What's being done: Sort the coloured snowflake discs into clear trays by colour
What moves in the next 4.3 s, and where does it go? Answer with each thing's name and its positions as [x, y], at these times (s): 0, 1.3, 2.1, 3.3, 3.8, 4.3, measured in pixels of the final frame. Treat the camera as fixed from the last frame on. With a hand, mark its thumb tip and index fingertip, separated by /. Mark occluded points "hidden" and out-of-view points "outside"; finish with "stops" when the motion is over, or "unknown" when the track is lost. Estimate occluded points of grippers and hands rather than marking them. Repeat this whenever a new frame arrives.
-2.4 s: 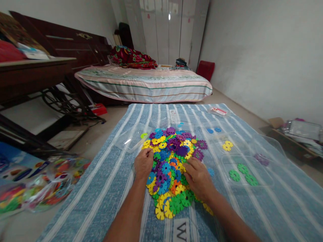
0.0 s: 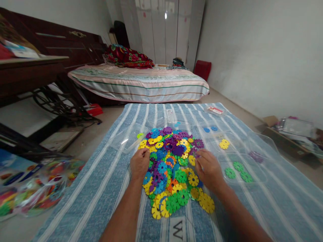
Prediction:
yellow snowflake disc: [197, 161] [218, 143] [218, 143] hidden hidden hidden
yellow snowflake disc: [206, 202] [206, 202] [208, 201] [219, 143] [219, 143] hidden
yellow snowflake disc: hidden hidden hidden [206, 204] [205, 202] [221, 145]
right hand: [199, 160]/[195, 161] [201, 167]/[200, 169] [209, 205]/[205, 192] [224, 156]/[222, 151] [207, 203]/[204, 199] [221, 155]/[221, 154]

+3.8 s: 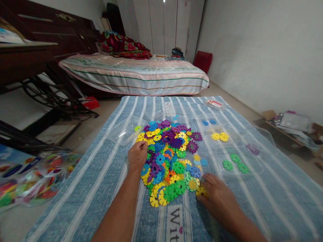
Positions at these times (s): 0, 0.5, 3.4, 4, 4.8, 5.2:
yellow snowflake disc: [201, 192] [218, 137] [215, 142] hidden hidden hidden
green snowflake disc: hidden hidden [190, 188] [194, 189] [227, 160] [227, 160]
right hand: [203, 193]/[200, 189] [219, 147]/[218, 146] outside [193, 189]/[191, 186] [180, 192]/[180, 184] [183, 191]/[179, 190]

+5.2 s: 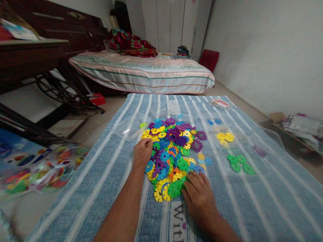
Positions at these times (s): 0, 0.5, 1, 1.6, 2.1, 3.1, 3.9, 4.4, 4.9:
green snowflake disc: [183, 183] [187, 189] [236, 170] [239, 165] hidden hidden hidden hidden hidden
green snowflake disc: hidden [176, 190] [176, 190] [176, 190] [178, 191] [239, 162] hidden hidden hidden
blue snowflake disc: hidden [200, 173] [200, 173] [200, 173] [200, 173] [199, 171] [208, 141] [213, 124] [211, 122]
right hand: [186, 187]/[183, 186] [191, 191]/[187, 190] [226, 164]/[226, 162] [179, 194]/[177, 184] [184, 197]/[178, 199] [197, 176]/[198, 169] [202, 174]/[195, 170] [217, 122]/[215, 122] [187, 144]/[184, 138]

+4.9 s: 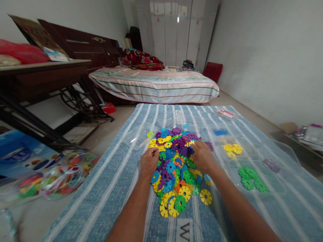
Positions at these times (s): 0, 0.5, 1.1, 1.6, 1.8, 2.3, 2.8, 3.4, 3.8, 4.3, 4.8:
clear plastic tray: [275, 159] [275, 159] [275, 159] [275, 159] [275, 159] [275, 159] [275, 159] [268, 161] [263, 163] [261, 163] [259, 158]
purple snowflake disc: hidden hidden hidden hidden hidden [198, 157] [278, 159] hidden hidden hidden hidden
right hand: [193, 155]/[190, 148] [192, 155]/[192, 156] [218, 133]/[219, 130] [181, 162]/[183, 155] [180, 162]/[182, 159] [199, 165]/[199, 160] [270, 154]/[277, 158] unknown

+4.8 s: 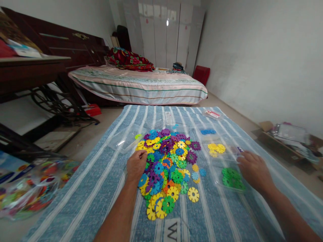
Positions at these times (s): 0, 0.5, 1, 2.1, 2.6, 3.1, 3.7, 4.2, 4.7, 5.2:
clear plastic tray: [239, 155] [236, 151] [233, 151] [242, 157] stops
small green snowflake disc: hidden hidden hidden hidden [178, 173] [203, 164] [236, 154] stops
yellow snowflake disc: hidden hidden hidden hidden hidden hidden hidden hidden [205, 144] [212, 148]
right hand: [240, 163]/[237, 162] [230, 155]/[228, 153] [226, 157]/[223, 151] [172, 183]/[172, 180] [179, 183]/[174, 183] [245, 149]/[247, 150] [178, 182]/[174, 180] [176, 178]/[172, 179] [199, 140]/[199, 140] [165, 186]/[163, 178]

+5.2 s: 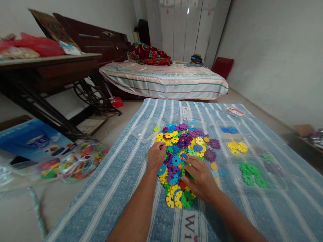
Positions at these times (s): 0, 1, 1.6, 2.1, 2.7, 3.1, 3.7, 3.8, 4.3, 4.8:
purple snowflake disc: hidden hidden [210, 154] [209, 152] [250, 150] [284, 149] [278, 160] hidden hidden hidden
green snowflake disc: hidden hidden [200, 187] [200, 187] [200, 187] [200, 187] [200, 185] [201, 186] [202, 191] [251, 177]
right hand: [183, 177]/[182, 169] [204, 165]/[200, 162] [239, 162]/[236, 160] [203, 163]/[203, 156] [212, 157]/[208, 151] [277, 147]/[276, 144] [203, 188]/[199, 181] [201, 190]/[198, 178] [205, 191]/[202, 187] [242, 173]/[242, 169]

